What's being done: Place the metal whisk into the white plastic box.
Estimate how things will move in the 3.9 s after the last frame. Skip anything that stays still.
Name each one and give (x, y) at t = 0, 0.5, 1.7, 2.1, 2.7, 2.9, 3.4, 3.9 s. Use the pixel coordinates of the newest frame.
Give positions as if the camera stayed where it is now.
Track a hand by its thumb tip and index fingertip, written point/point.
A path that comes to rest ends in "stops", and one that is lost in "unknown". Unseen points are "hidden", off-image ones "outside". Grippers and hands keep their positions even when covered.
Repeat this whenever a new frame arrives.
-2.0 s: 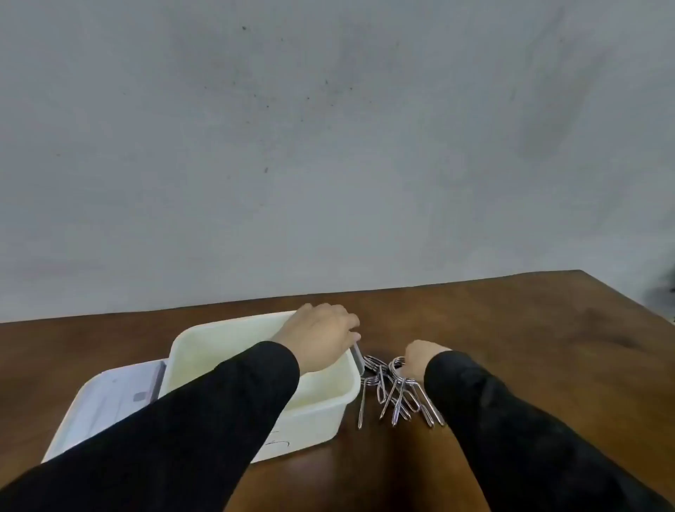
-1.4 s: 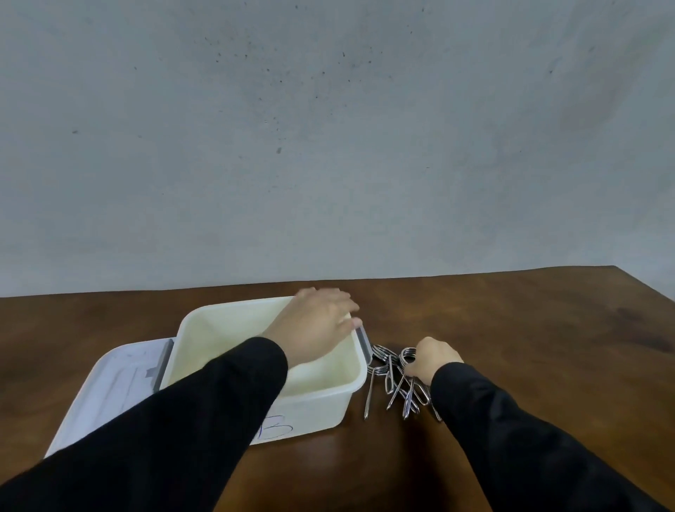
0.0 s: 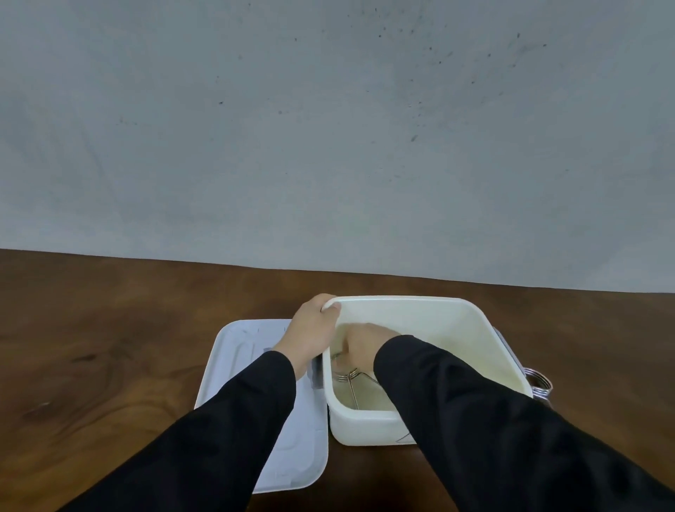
metal spring-coil whisk: hidden (543, 400) (536, 368) (531, 365) (538, 359) (535, 367) (523, 384) (530, 383)
right hand: (338, 358)/(345, 354) (525, 353)/(541, 360) (524, 347)/(535, 361) (525, 350)/(524, 361) (540, 348)/(528, 354) (532, 346)/(526, 360) (513, 352)/(515, 361) (528, 370)/(533, 377)

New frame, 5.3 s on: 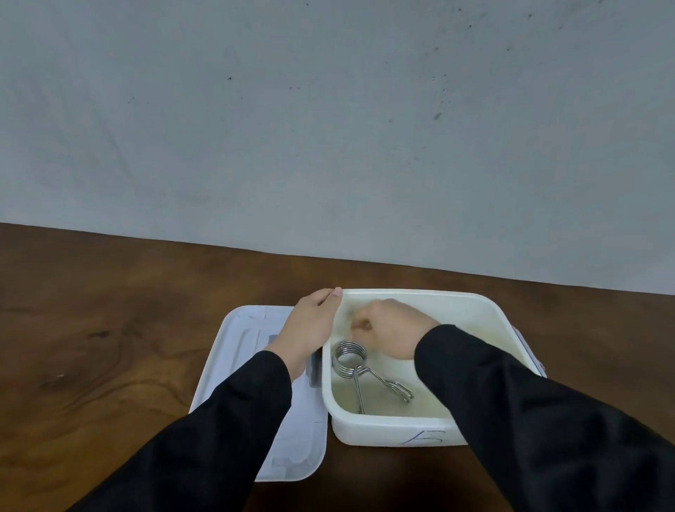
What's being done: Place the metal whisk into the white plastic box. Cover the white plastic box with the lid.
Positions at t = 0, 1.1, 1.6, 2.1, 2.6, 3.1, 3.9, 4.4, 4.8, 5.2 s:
metal spring-coil whisk: hidden (534, 364) (505, 295) (432, 374) stops
metal spring-coil whisk: hidden (547, 437) (547, 437) (547, 437) (547, 437) (524, 410) (515, 297) (436, 363) (438, 369) (447, 375)
left hand: (336, 288)/(337, 318) (340, 289)/(351, 302) (341, 289)/(350, 298) (339, 288)/(347, 305) (339, 289)/(346, 313) (344, 290)/(354, 307) (342, 289)/(353, 306) (338, 287)/(344, 313) (339, 285)/(350, 297) (301, 388)/(300, 394)
right hand: (350, 333)/(360, 341) (530, 361)/(536, 375) (491, 275)/(508, 290) (423, 367)/(440, 363) (522, 299)/(525, 313) (511, 384)/(519, 377) (486, 277)/(507, 286) (424, 360)/(439, 353) (419, 342)/(439, 344) (397, 368)/(417, 392)

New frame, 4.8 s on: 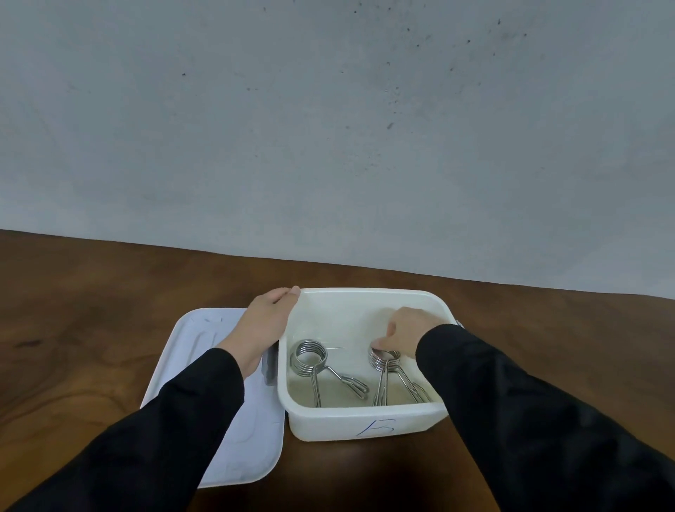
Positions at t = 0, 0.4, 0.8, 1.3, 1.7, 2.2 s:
metal spring-coil whisk: (390, 363) (398, 367) (407, 373) (424, 382) hidden hidden
white plastic lid with gray handle: (216, 391) (216, 391) (210, 385) (310, 242) (373, 331) (360, 346)
left hand: (296, 284)/(307, 296) (257, 389)/(256, 395) (246, 459)/(236, 485) (155, 198)/(195, 231) (306, 299)/(304, 300) (309, 342)/(268, 331)
right hand: (374, 339)/(393, 340) (350, 363)/(369, 385) (351, 368)/(396, 398) (459, 277)/(474, 236) (482, 322)/(467, 303) (454, 339)/(455, 327)

